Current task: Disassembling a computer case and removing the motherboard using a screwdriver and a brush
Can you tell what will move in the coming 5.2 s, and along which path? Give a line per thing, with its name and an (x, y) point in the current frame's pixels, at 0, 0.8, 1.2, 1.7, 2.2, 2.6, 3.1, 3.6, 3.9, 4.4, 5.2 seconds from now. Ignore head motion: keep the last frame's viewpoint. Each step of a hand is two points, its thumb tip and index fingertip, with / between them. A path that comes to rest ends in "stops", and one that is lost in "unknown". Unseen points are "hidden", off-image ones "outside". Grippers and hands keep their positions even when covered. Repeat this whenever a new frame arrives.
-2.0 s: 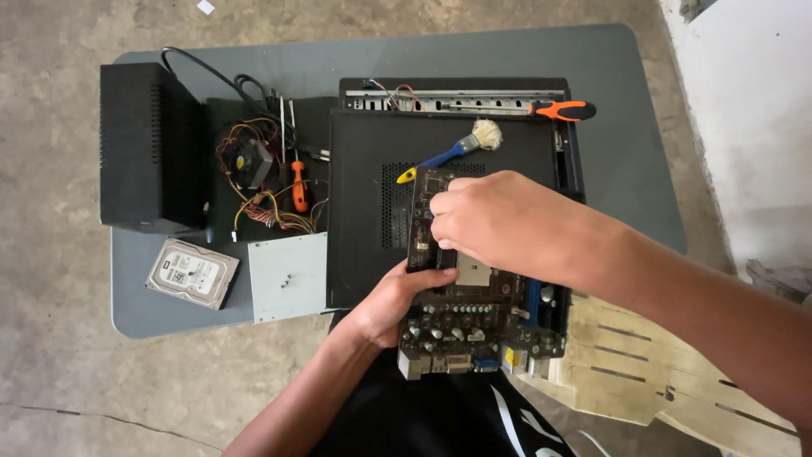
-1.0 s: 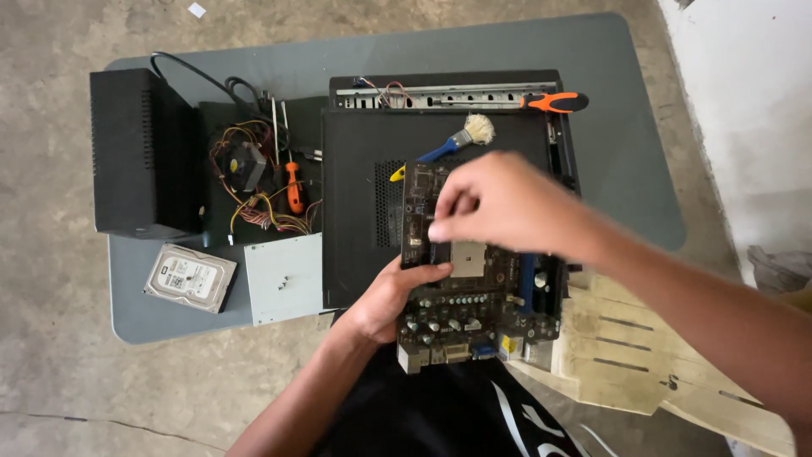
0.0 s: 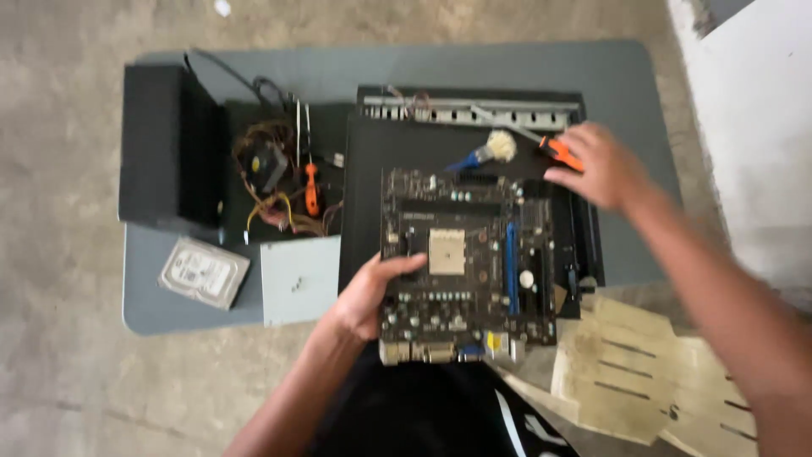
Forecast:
long orange and black screwdriver: (540, 141) (596, 229) (579, 243) (575, 244) (577, 249) (576, 251) (577, 256) (582, 239) (582, 241) (578, 228) (588, 220)
left hand: (424, 258)/(438, 259) (436, 256)/(444, 250) (443, 256)/(446, 256) (444, 257)/(439, 256) (454, 259)/(451, 249) (452, 258)/(447, 250) (454, 259)/(453, 243) (461, 259)/(458, 244) stops
right hand: (552, 166)/(559, 134) (636, 257)/(601, 209) (619, 264)/(576, 224) (609, 268)/(578, 230) (592, 258)/(634, 250) (600, 251)/(670, 266) (597, 303)/(620, 234) (618, 265)/(648, 248) (613, 269)/(623, 238) (606, 240)/(664, 244) (605, 227)/(647, 234)

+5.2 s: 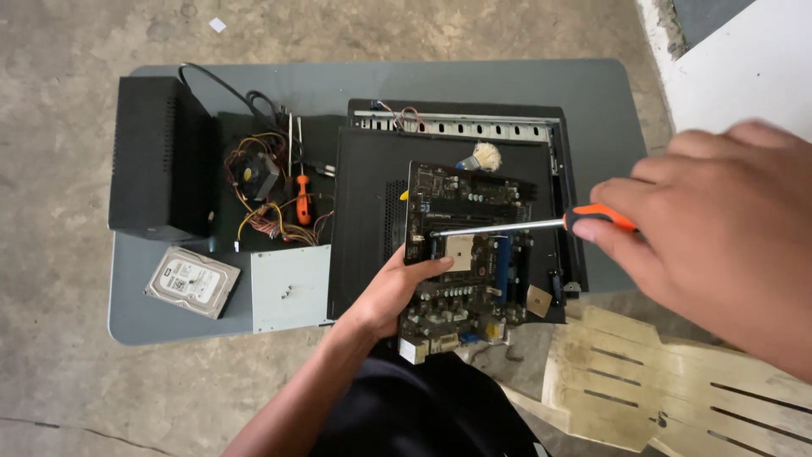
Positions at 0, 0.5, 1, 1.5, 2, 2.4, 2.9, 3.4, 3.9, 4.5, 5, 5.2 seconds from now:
motherboard: (464, 258) (463, 251) (456, 245) (454, 247) (456, 246) (468, 248) (386, 223) (389, 222) (406, 227) (450, 229) stops
long orange and black screwdriver: (565, 222) (567, 222) (567, 222) (565, 224) (564, 231) (590, 237) (638, 174) (546, 208) (529, 207) stops
left hand: (449, 260)/(444, 247) (447, 249)/(444, 243) (443, 245)/(441, 233) (443, 245)/(442, 228) (444, 245)/(439, 235) (454, 247)/(448, 231) (352, 224)/(355, 213) (348, 221)/(349, 215) (371, 217)/(364, 211) (410, 235)/(417, 240) (397, 225)/(407, 236) (396, 219)/(411, 230)
right hand: (579, 227)/(618, 234) (572, 240)/(635, 244) (590, 247)/(619, 233) (577, 243)/(619, 243) (586, 266)/(607, 229) (598, 256)/(625, 259) (634, 197)/(624, 200) (537, 220)/(544, 226) (561, 249)/(558, 245) (442, 253)/(429, 247) (413, 248)/(408, 246) (403, 246)/(424, 221)

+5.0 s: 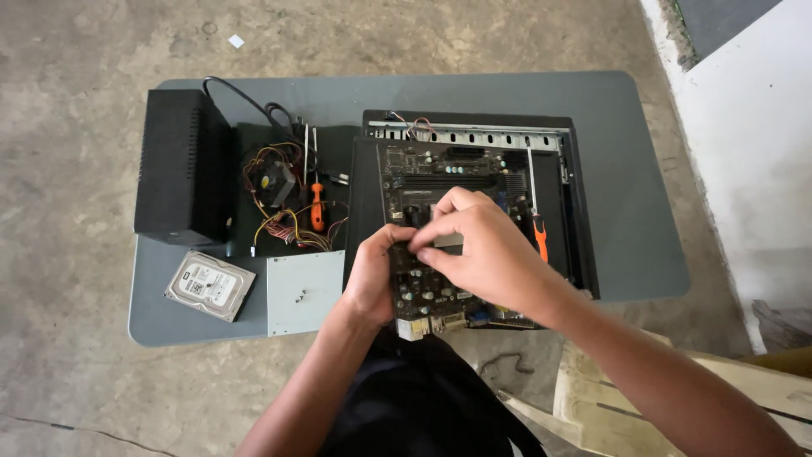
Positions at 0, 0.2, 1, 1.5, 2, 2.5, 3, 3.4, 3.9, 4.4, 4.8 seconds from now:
motherboard: (457, 231) (455, 233) (478, 240) (478, 237) (484, 240) (477, 238) (468, 235) (465, 231) (465, 231) (466, 230) (457, 226)
long orange and black screwdriver: (535, 216) (535, 216) (528, 164) (646, 212) (593, 248) (578, 249) (567, 257) (570, 250) (574, 241) stops
left hand: (408, 231)/(418, 241) (407, 225)/(421, 235) (424, 241)/(435, 244) (422, 239)/(433, 246) (428, 242)/(432, 249) (432, 243)/(427, 246) (431, 237)/(422, 237) (440, 221)/(438, 225) (441, 216)/(444, 213) (437, 213)/(443, 209) (433, 214)/(438, 209)
right hand: (424, 253)/(419, 250) (415, 250)/(434, 226) (548, 236)/(556, 223) (666, 238)/(650, 206) (603, 271)/(595, 235) (669, 220)/(609, 225) (621, 275)/(622, 252) (608, 287)/(623, 239) (610, 248)/(634, 251) (610, 223)/(662, 267) (592, 245)/(605, 249)

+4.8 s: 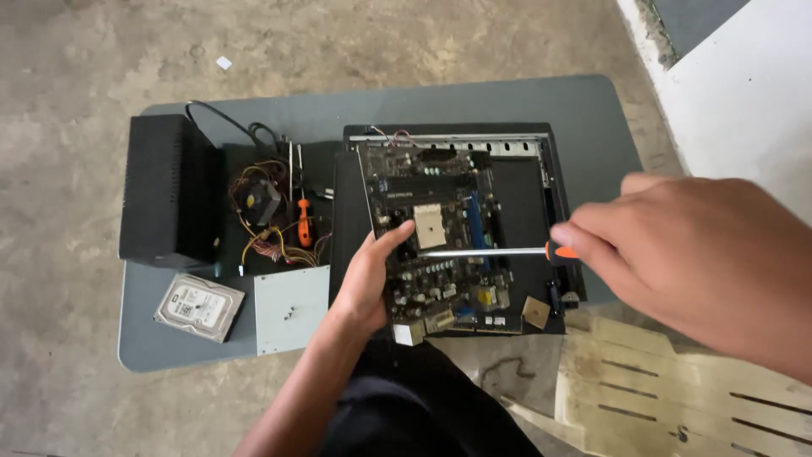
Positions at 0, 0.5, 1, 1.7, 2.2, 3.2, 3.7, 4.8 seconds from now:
motherboard: (435, 236) (434, 232) (435, 229) (431, 229) (428, 227) (421, 221) (350, 219) (337, 233)
long orange and black screwdriver: (543, 251) (540, 252) (537, 241) (532, 245) (533, 238) (531, 242) (616, 206) (506, 179)
left hand: (409, 225)/(416, 219) (407, 219)/(413, 216) (407, 213)/(415, 209) (408, 214)/(414, 211) (407, 215)/(413, 209) (406, 210)/(406, 197) (297, 207)/(307, 200) (278, 225)/(301, 219)
right hand: (561, 251)/(576, 254) (564, 285)/(578, 230) (567, 258)/(590, 256) (566, 266)/(578, 249) (549, 241)/(583, 241) (558, 260)/(554, 231) (617, 252)/(605, 241) (555, 322)/(550, 275)

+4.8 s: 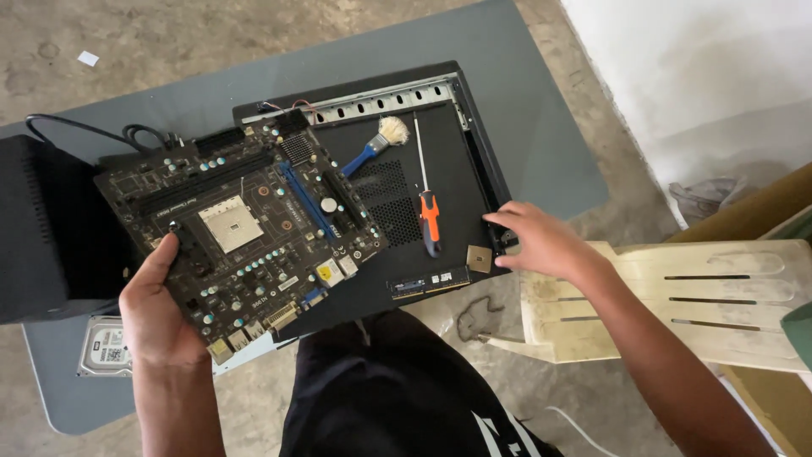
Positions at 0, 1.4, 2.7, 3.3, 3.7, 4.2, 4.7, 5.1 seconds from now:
motherboard: (247, 231) (390, 251) (393, 251) (395, 250) (391, 250) (367, 236) (239, 220) (266, 237)
long orange and black screwdriver: (426, 192) (426, 192) (426, 192) (426, 192) (426, 192) (426, 190) (426, 189) (458, 155)
black plastic cooler bracket: (497, 239) (414, 214) (408, 241) (406, 239) (403, 237) (379, 222) (252, 205) (279, 222)
left hand: (172, 240)/(199, 226) (314, 241)/(337, 251) (314, 239)/(343, 247) (314, 240)/(341, 244) (310, 239)/(332, 243) (287, 228)/(315, 230) (164, 220)/(183, 219) (196, 243)/(214, 241)
right hand: (498, 263)/(486, 218) (433, 225)/(416, 212) (418, 274)/(395, 206) (414, 273)/(395, 207) (413, 271)/(394, 201) (455, 172)/(463, 130) (415, 207)/(438, 185) (448, 179)/(446, 177)

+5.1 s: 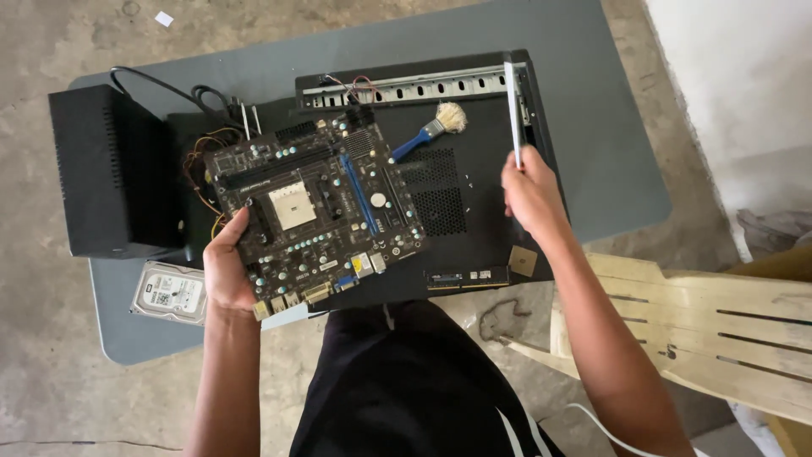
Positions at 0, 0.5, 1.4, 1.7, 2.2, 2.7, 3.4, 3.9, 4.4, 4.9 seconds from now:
motherboard: (315, 211) (296, 225) (377, 191) (378, 191) (379, 194) stops
long orange and black screwdriver: (518, 152) (404, 139) (479, 162) (476, 154) (473, 157) (502, 131) (461, 142) (438, 147) (403, 162) (398, 154)
blue and yellow handled brush: (428, 132) (406, 141) (493, 134) stops
black plastic cooler bracket: (329, 198) (309, 212) (391, 183) stops
left hand: (250, 207)/(267, 208) (233, 218)/(252, 221) (313, 178)/(306, 174) (329, 187)/(301, 172) (329, 189)/(296, 170) (404, 219)/(386, 138) (399, 210)/(384, 146) (397, 209)/(387, 158) stops
right hand: (503, 176)/(501, 174) (414, 154)/(405, 144) (448, 174)/(454, 168) (449, 172)/(454, 164) (450, 174)/(453, 168) (511, 153)/(497, 130) (482, 145)/(469, 140) (468, 145)/(471, 153) (467, 135)/(471, 160) (439, 123)/(431, 124)

